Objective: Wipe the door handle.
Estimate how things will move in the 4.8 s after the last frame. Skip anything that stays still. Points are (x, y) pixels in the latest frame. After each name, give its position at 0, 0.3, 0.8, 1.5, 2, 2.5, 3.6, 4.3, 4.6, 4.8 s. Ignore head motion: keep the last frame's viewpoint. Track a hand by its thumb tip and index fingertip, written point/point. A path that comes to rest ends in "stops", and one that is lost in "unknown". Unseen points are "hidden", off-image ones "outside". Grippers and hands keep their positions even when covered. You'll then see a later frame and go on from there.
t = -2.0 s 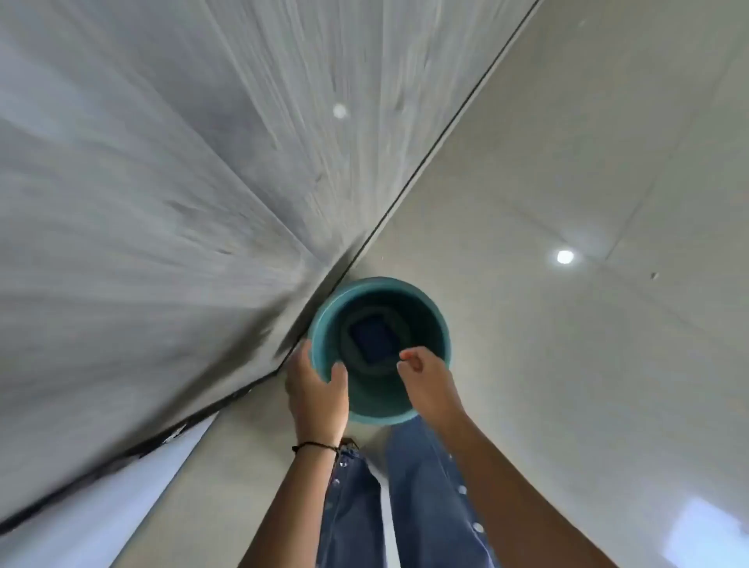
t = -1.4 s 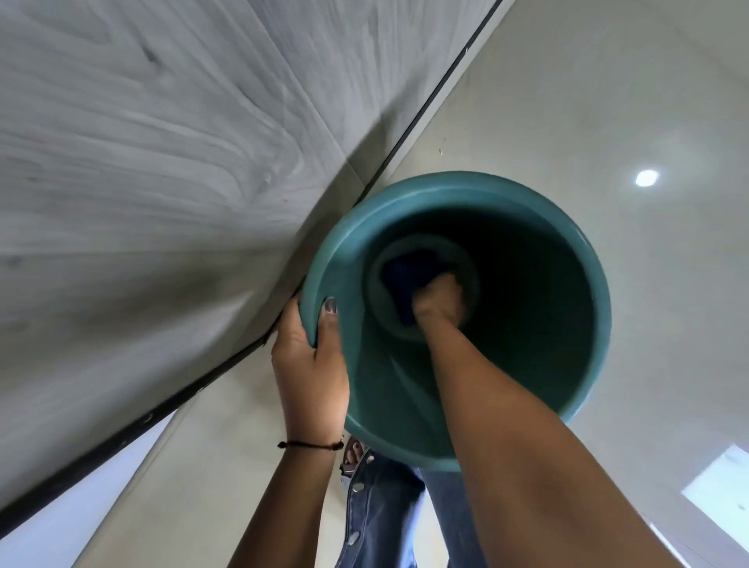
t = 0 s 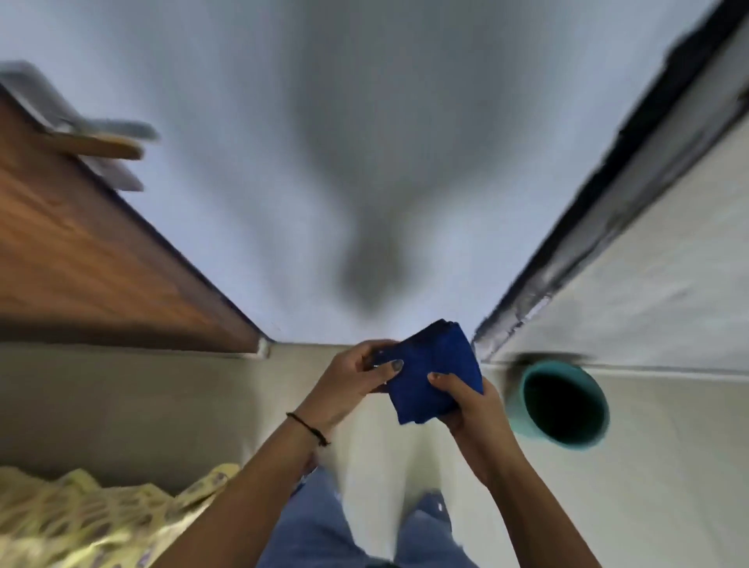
blue cloth rag: (429, 371) (249, 309) (105, 113) (86, 147) (86, 144) (89, 142) (76, 140) (178, 168) (123, 188) (133, 188)
left hand: (397, 366)/(400, 349) (157, 281)/(158, 260) outside outside outside outside outside outside stops
right hand: (431, 382)/(426, 361) (236, 311)/(246, 301) (75, 137)/(77, 99) (62, 152)/(59, 120) (61, 153)/(48, 121) (71, 154)/(46, 121) (33, 142)/(37, 116) (159, 177)/(155, 158) (115, 175)/(124, 158) (135, 181)/(116, 169)

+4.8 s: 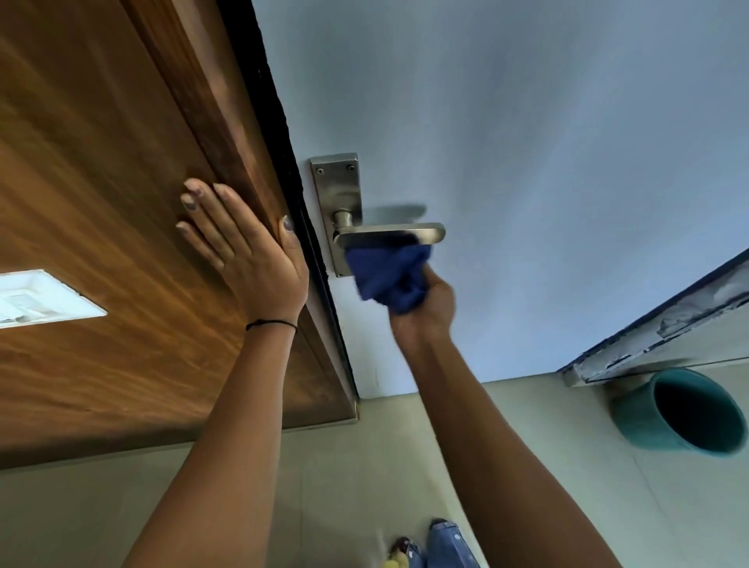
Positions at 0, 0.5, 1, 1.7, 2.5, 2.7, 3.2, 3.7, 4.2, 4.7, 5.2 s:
blue cloth rag: (389, 274) (349, 261) (350, 251) (402, 228) (436, 235) (431, 267) (373, 270) (332, 282) (367, 295) (376, 237) (330, 243)
left hand: (271, 210)/(206, 189) (280, 225)/(220, 202) (283, 226)/(224, 201) stops
right hand: (412, 268)/(404, 258) (378, 254)/(353, 244) (366, 250)/(345, 229) (386, 247)/(388, 215) (437, 245)/(434, 213) (440, 249)/(443, 223) (401, 251)/(385, 248) (353, 256)/(346, 253) (353, 279)/(359, 250) (370, 257)/(376, 220) (334, 252)/(323, 227)

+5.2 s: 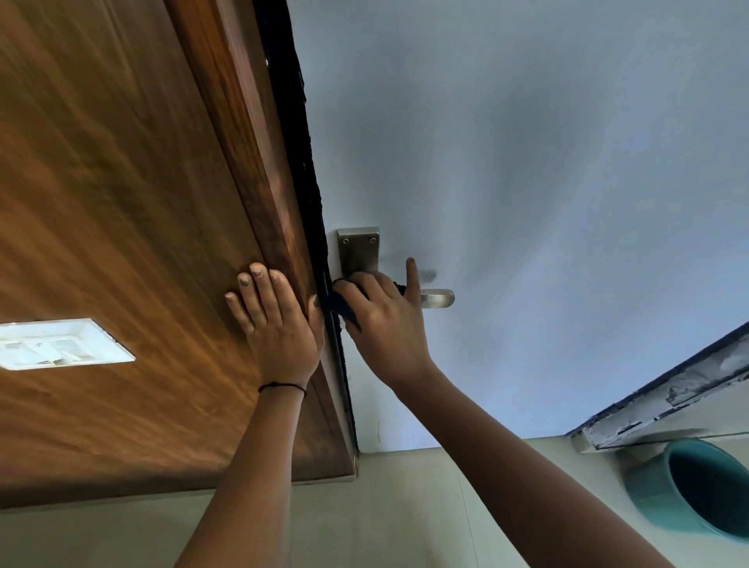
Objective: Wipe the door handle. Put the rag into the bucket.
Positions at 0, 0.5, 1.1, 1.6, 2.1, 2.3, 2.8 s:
blue cloth rag: (349, 303) (432, 302) (550, 396) outside outside outside outside
left hand: (309, 292)/(265, 270) (309, 292)/(266, 268) (384, 348)/(330, 306) outside outside outside outside/(740, 485)
right hand: (352, 312)/(344, 289) (437, 320)/(433, 287) (561, 387)/(571, 359) outside outside outside outside

